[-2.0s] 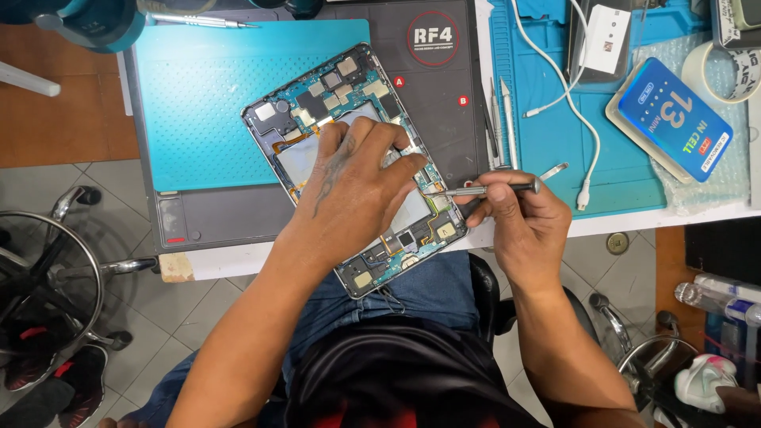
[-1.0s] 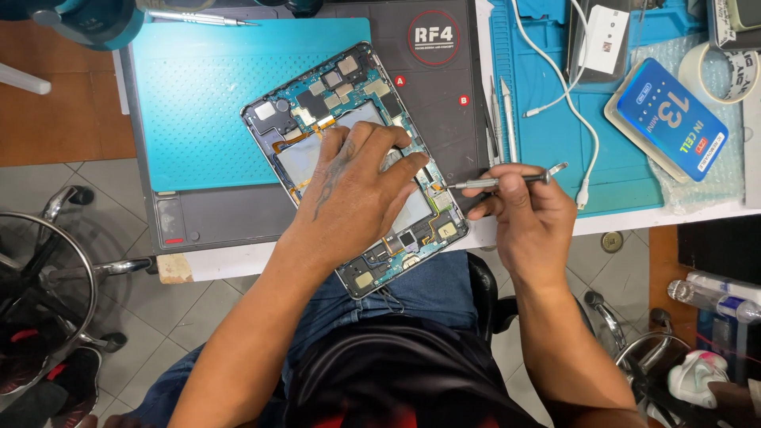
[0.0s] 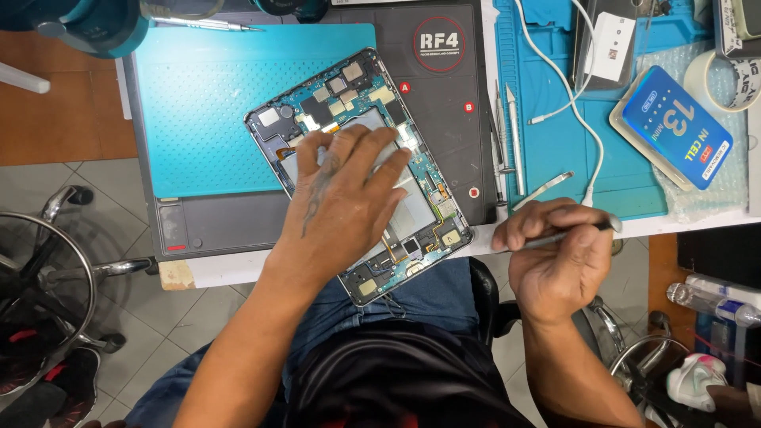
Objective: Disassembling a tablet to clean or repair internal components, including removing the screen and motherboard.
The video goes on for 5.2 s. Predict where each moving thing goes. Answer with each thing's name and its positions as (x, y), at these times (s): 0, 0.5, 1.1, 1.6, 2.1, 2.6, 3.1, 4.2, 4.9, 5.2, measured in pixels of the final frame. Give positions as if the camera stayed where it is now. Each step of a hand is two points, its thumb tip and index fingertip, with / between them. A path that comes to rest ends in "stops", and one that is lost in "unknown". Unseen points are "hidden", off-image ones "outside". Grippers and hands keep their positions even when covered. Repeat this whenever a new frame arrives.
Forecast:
precision screwdriver: (561, 235) (493, 193) (487, 192) (488, 195) (465, 204) (469, 208) (482, 194) (437, 159) (468, 157) (515, 137)
blue L-shaped motherboard: (378, 103) (378, 103) (378, 103) (378, 103) (390, 110) (394, 109) (393, 101) (396, 95) (384, 60) (390, 70)
left hand: (400, 190)/(402, 154) (397, 186)/(411, 145) (398, 188)/(407, 148) (399, 186)/(394, 137) (375, 136)/(383, 85) (382, 140)/(387, 89) (371, 124)/(380, 88) (371, 99)/(371, 92) (356, 75)/(365, 76) (362, 79)/(373, 77)
right hand: (584, 230)/(553, 225) (464, 188)/(482, 209) (452, 192)/(462, 185) (451, 195)/(463, 179) (441, 194)/(446, 182) (439, 192)/(453, 182) (456, 184)/(465, 169) (426, 161)/(418, 151) (445, 163)/(440, 164) (473, 149)/(470, 151)

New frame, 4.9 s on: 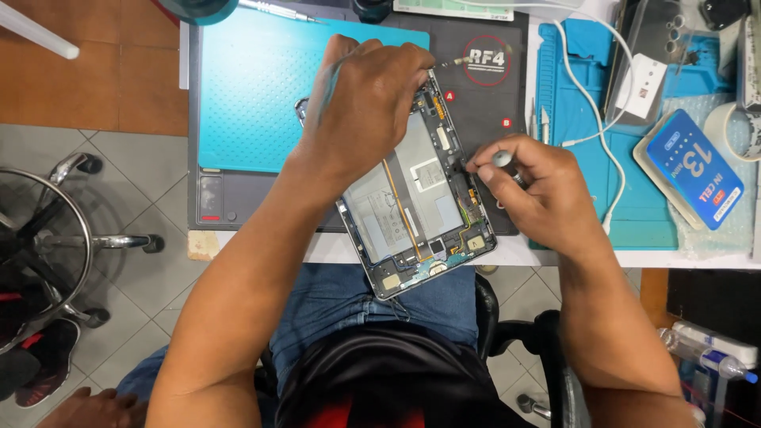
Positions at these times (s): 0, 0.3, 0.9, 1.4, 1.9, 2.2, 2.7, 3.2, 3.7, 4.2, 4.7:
precision screwdriver: (507, 164) (556, 150) (504, 151) (535, 155) (510, 236) (558, 280) (521, 240) (529, 233) (505, 249) (478, 241) (459, 231)
blue L-shaped motherboard: (438, 64) (445, 75) (431, 106) (433, 105) (461, 123) (499, 160) (439, 104) (446, 99) (437, 113) (429, 101) (426, 102)
left hand: (417, 72)/(425, 74) (424, 75)/(433, 76) (411, 90)/(428, 98) (405, 87)/(422, 94) (427, 119)/(455, 101) (457, 154)/(477, 133) (358, 160)/(315, 109) (354, 165)/(328, 94) (344, 146)/(332, 112) (355, 148)/(335, 109) (361, 152)/(342, 105)
right hand: (483, 167)/(479, 168) (514, 157)/(510, 158) (484, 149)/(487, 147) (507, 151)/(514, 153) (485, 213)/(498, 205) (537, 219)/(547, 221) (505, 192)/(517, 177) (503, 169)/(515, 176) (482, 196)/(504, 182) (461, 184)/(474, 176) (459, 186)/(448, 180)

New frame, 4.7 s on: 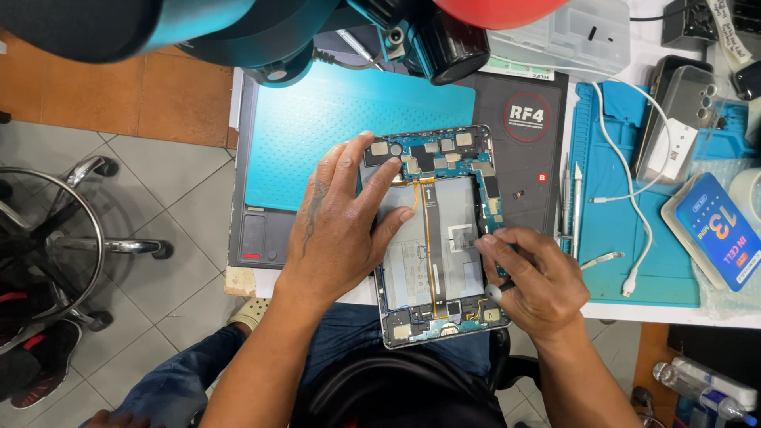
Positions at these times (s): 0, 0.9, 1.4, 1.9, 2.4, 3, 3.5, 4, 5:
precision screwdriver: (498, 289) (499, 274) (530, 272) (535, 270) (534, 268) (523, 271) (503, 260) (502, 258) (523, 265)
left hand: (410, 209)/(396, 164) (408, 212)/(396, 179) (423, 226)/(416, 186) (422, 225)/(418, 183) (425, 230)/(418, 189) (421, 235)/(429, 191) (420, 233)/(440, 206) (419, 224)/(434, 200) (423, 226)/(428, 196)
right hand: (498, 243)/(490, 239) (492, 270)/(501, 247) (500, 268)/(520, 237) (506, 266)/(524, 234) (503, 263)/(524, 235) (498, 268)/(514, 240) (480, 272)/(498, 240) (477, 272)/(492, 240) (499, 269)/(507, 243)

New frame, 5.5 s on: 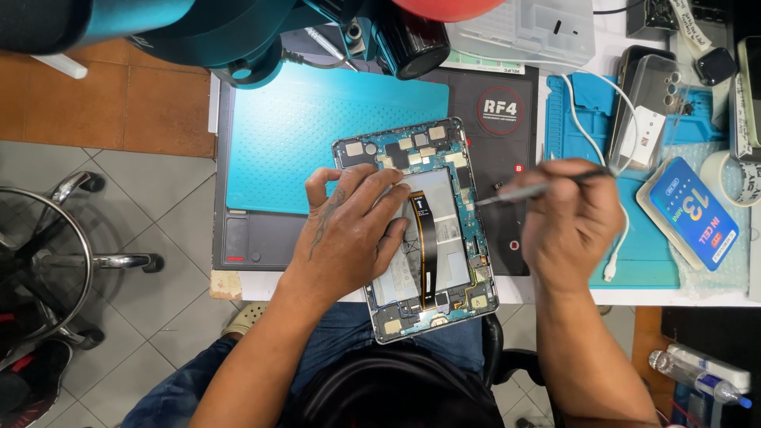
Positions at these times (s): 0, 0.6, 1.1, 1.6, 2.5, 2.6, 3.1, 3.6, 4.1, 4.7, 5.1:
opened tablet: (416, 229) (417, 231) (416, 231) (417, 231) (416, 233) (415, 234) (415, 233) (416, 232) (414, 233) (403, 227) (400, 226)
precision screwdriver: (542, 187) (497, 152) (486, 158) (473, 168) (462, 190) (456, 187) (460, 188) (537, 297) (509, 318) (489, 317) (482, 319)
left hand: (404, 220)/(406, 192) (398, 220)/(406, 194) (398, 219)/(407, 194) (399, 221)/(409, 189) (400, 222)/(406, 193) (400, 221)/(406, 192) (400, 222)/(406, 193) (403, 220)/(409, 190) (405, 220)/(409, 184) (413, 250)/(414, 222) (452, 301)/(452, 251)
right hand: (558, 186)/(549, 169) (506, 147)/(497, 138) (491, 152)/(484, 147) (481, 162)/(474, 155) (450, 186)/(446, 176) (445, 183)/(442, 177) (450, 180)/(442, 173) (507, 283)/(512, 267) (476, 319)/(496, 275) (453, 329)/(481, 272) (451, 336)/(477, 280)

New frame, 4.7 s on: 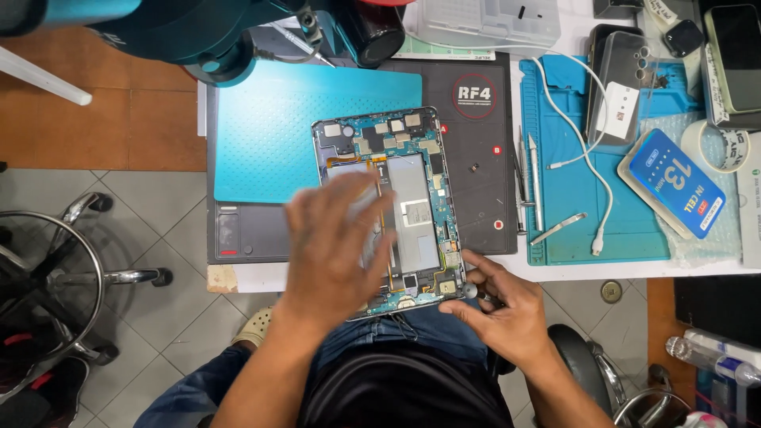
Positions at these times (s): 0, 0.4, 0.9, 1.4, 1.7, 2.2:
precision screwdriver: (479, 295) (471, 296) (549, 278) (518, 275) (515, 271) (510, 270)
left hand: (393, 227)/(390, 199) (438, 278)/(434, 229) (362, 210)/(350, 192) (348, 176)/(341, 199) (368, 190)/(349, 180) (353, 176)/(348, 194)
right hand: (446, 309)/(469, 252) (443, 315)/(464, 259) (570, 282)/(539, 254) (532, 275)/(508, 264) (528, 271)/(504, 260) (523, 268)/(500, 258)

